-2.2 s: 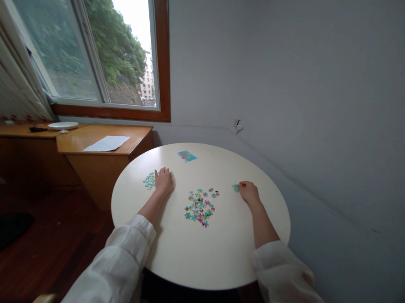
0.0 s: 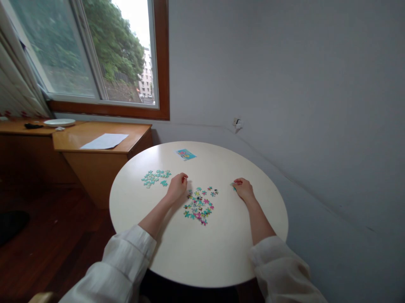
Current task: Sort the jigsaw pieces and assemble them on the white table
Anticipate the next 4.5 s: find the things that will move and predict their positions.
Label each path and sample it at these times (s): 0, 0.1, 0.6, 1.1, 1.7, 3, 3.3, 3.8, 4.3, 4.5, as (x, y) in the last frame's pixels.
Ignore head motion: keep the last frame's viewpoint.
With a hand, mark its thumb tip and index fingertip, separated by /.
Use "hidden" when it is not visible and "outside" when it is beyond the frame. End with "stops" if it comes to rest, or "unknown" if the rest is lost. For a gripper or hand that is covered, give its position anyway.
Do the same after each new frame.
teal jigsaw piece: (233, 184) (233, 184) (235, 182) (210, 181) (192, 182) hidden hidden hidden hidden hidden
left hand: (185, 179)/(188, 178) (185, 179)/(189, 178) (185, 179)/(188, 178) (193, 180)/(195, 181) (191, 181)/(190, 183) (170, 177)/(171, 179) stops
right hand: (233, 184)/(234, 182) (235, 184)/(234, 183) (236, 182)/(234, 180) (211, 180)/(213, 179) (202, 186)/(204, 184) (233, 184)/(234, 183) stops

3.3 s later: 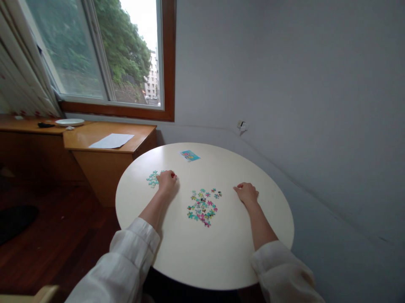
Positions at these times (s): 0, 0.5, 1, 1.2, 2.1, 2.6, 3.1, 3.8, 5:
pale teal jigsaw piece: hidden hidden hidden hidden (229, 182) (205, 185) (190, 181) (177, 183) (177, 183)
left hand: (174, 175)/(175, 177) (174, 175)/(175, 177) (175, 176)/(176, 177) (176, 176)/(176, 178) (181, 175)/(181, 178) (203, 185)/(204, 188) (187, 178)/(187, 181) (177, 182)/(176, 184) (177, 178)/(173, 180)
right hand: (235, 187)/(237, 188) (235, 187)/(236, 189) (235, 187)/(235, 187) (235, 187)/(235, 186) (227, 183)/(227, 182) (205, 188)/(207, 184) (210, 185)/(211, 182) (210, 186)/(211, 182) (239, 190)/(242, 189)

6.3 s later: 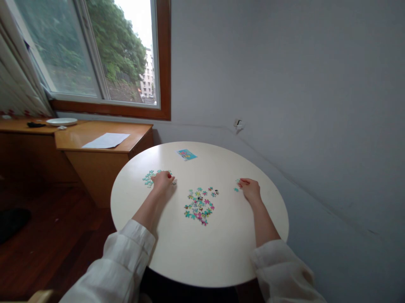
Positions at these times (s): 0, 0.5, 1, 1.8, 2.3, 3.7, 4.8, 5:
pale green jigsaw piece: (239, 181) (222, 179) (207, 184) (203, 187) stops
left hand: (173, 177)/(171, 180) (178, 176)/(178, 179) (190, 180)/(189, 184) (201, 189)/(202, 193) (201, 189)/(201, 193) stops
right hand: (239, 181)/(238, 180) (222, 178)/(223, 179) (209, 182)/(211, 184) (205, 185)/(206, 187) stops

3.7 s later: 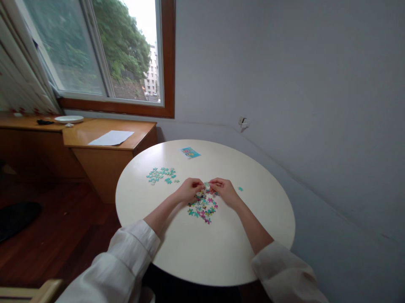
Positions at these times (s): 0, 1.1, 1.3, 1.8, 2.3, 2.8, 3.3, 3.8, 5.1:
pale green jigsaw piece: (207, 185) (206, 185) (205, 184) (201, 182) (181, 178) hidden hidden hidden hidden
turquoise jigsaw piece: (240, 189) (240, 189) (240, 189) (240, 189) (240, 189) (240, 189) (240, 189) (240, 189) (233, 185)
left hand: (204, 187)/(204, 190) (204, 185)/(204, 190) (204, 185)/(204, 189) (201, 181)/(198, 186) (179, 175)/(178, 179) (178, 176)/(176, 179) (178, 176)/(175, 178) (176, 176)/(169, 178) (175, 168)/(175, 172)
right hand: (209, 185)/(208, 185) (208, 186)/(209, 186) (207, 186)/(208, 187) (207, 187)/(208, 188) (207, 189)/(207, 190) (206, 190)/(206, 191) (205, 190)/(205, 191) (210, 186)/(211, 188) (231, 185)/(233, 185)

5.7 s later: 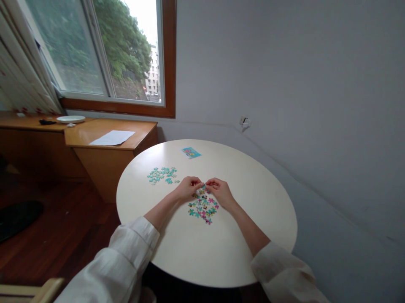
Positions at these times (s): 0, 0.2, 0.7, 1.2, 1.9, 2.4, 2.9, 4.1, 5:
turquoise jigsaw piece: (204, 185) (205, 186) (167, 174) (163, 180) (162, 179) hidden hidden hidden hidden
bunch of teal jigsaw pieces: (162, 175) (162, 175) (162, 175) (162, 175) (162, 175) (168, 175) (165, 174) (171, 174) (166, 173)
left hand: (204, 184)/(202, 188) (205, 185)/(201, 190) (171, 172)/(166, 177) (166, 179)/(160, 183) (165, 178)/(159, 181) (162, 169)/(157, 167) (178, 179)/(171, 171) (179, 173)/(171, 166) (205, 214)/(207, 196)
right hand: (204, 186)/(207, 185) (204, 185)/(207, 185) (209, 183)/(212, 183) (210, 183)/(212, 183) (211, 182)/(212, 183) (212, 181)/(213, 182) (212, 181)/(213, 183) (212, 183)/(213, 185) (206, 191)/(206, 179)

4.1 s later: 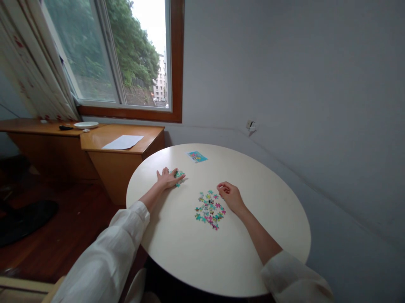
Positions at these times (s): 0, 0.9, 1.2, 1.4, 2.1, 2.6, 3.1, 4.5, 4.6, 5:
left hand: (184, 176)/(177, 169) (209, 219)/(212, 200) (206, 207)/(206, 192) (204, 204)/(202, 191) (205, 208)/(206, 195) (204, 209)/(206, 195) unknown
right hand: (217, 187)/(218, 189) (210, 195)/(211, 183) (209, 198)/(209, 193) (210, 200)/(209, 196) (213, 190)/(216, 190) (217, 186)/(216, 186) (215, 187)/(216, 187) (221, 192)/(220, 192) (221, 192)/(220, 192) (214, 190)/(211, 185)

